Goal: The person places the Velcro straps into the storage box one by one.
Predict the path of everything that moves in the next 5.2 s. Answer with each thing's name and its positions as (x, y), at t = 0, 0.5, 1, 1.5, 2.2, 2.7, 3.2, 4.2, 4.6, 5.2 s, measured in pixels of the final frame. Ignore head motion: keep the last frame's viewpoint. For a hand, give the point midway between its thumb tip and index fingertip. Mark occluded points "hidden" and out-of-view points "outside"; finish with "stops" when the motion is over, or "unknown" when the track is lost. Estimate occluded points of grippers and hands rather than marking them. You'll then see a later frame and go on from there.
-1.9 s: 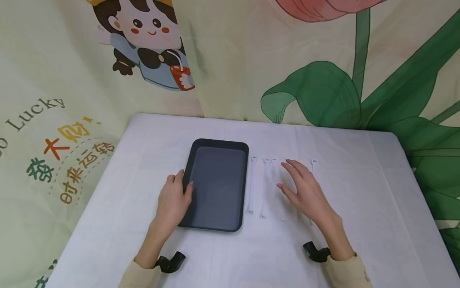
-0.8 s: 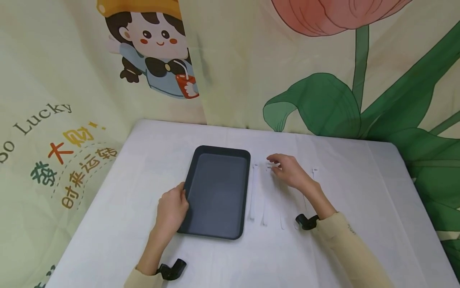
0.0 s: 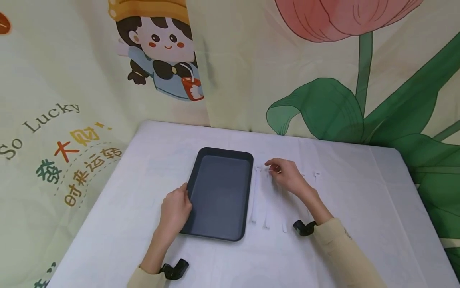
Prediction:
white Velcro strap: (267, 198) (268, 198) (270, 199) (249, 199) (223, 191) (213, 190) (202, 189) (194, 193) stops
right hand: (256, 168) (257, 169) (259, 168) (242, 163) (218, 157) (208, 157) (197, 157) (188, 164) stops

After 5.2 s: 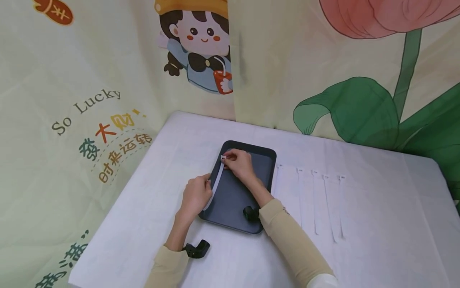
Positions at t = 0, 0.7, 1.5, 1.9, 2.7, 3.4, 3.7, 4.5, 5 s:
white Velcro strap: (277, 183) (277, 183) (277, 183) (277, 183) (277, 183) (277, 183) (277, 183) (287, 197) (292, 203)
right hand: (211, 157) (215, 156) (222, 152) (231, 150) (268, 150) (272, 158) (271, 160) (271, 162) (275, 157)

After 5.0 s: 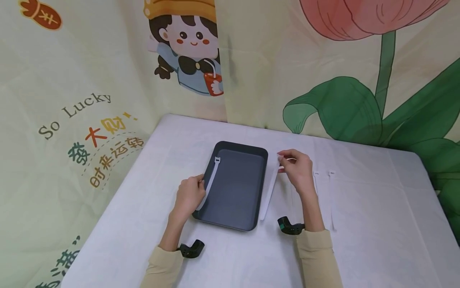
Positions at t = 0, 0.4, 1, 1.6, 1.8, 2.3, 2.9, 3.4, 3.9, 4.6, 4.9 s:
white Velcro strap: (271, 187) (264, 188) (240, 183) (226, 183) (224, 183) (219, 184) stops
right hand: (265, 156) (256, 151) (236, 149) (221, 151) (219, 153) (213, 156) (212, 160) stops

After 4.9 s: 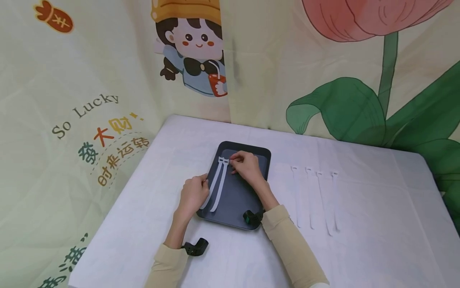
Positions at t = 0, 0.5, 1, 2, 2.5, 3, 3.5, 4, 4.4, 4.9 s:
white Velcro strap: (295, 196) (295, 196) (295, 196) (295, 196) (297, 197) (296, 196) (291, 193) (272, 189) (258, 187) (239, 187)
right hand: (219, 160) (226, 158) (242, 159) (284, 165) (283, 167) (282, 163) (277, 159) (268, 153) (254, 152) (236, 155)

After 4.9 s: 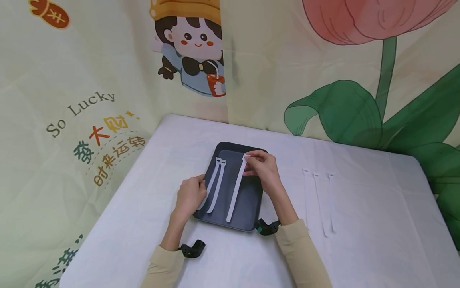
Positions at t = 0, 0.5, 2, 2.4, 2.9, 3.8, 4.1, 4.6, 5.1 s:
white Velcro strap: (236, 188) (227, 188) (226, 189) (226, 190) (225, 191) (228, 195) stops
right hand: (233, 155) (224, 157) (220, 160) (221, 160) (222, 159) (224, 159) (228, 158) (248, 162) (275, 164)

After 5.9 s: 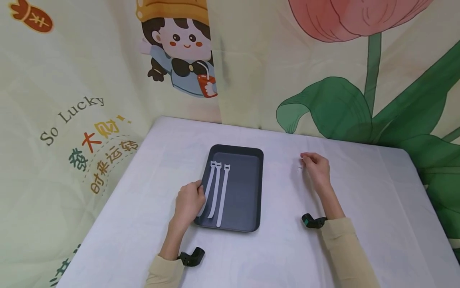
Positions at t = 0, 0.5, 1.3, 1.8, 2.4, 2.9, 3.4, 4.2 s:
white Velcro strap: (301, 198) (301, 198) (302, 194) (300, 195) (290, 196) (275, 193) (261, 189) (240, 186)
right hand: (290, 155) (287, 157) (284, 161) (283, 164) (274, 162) (264, 159) (250, 155) (233, 151)

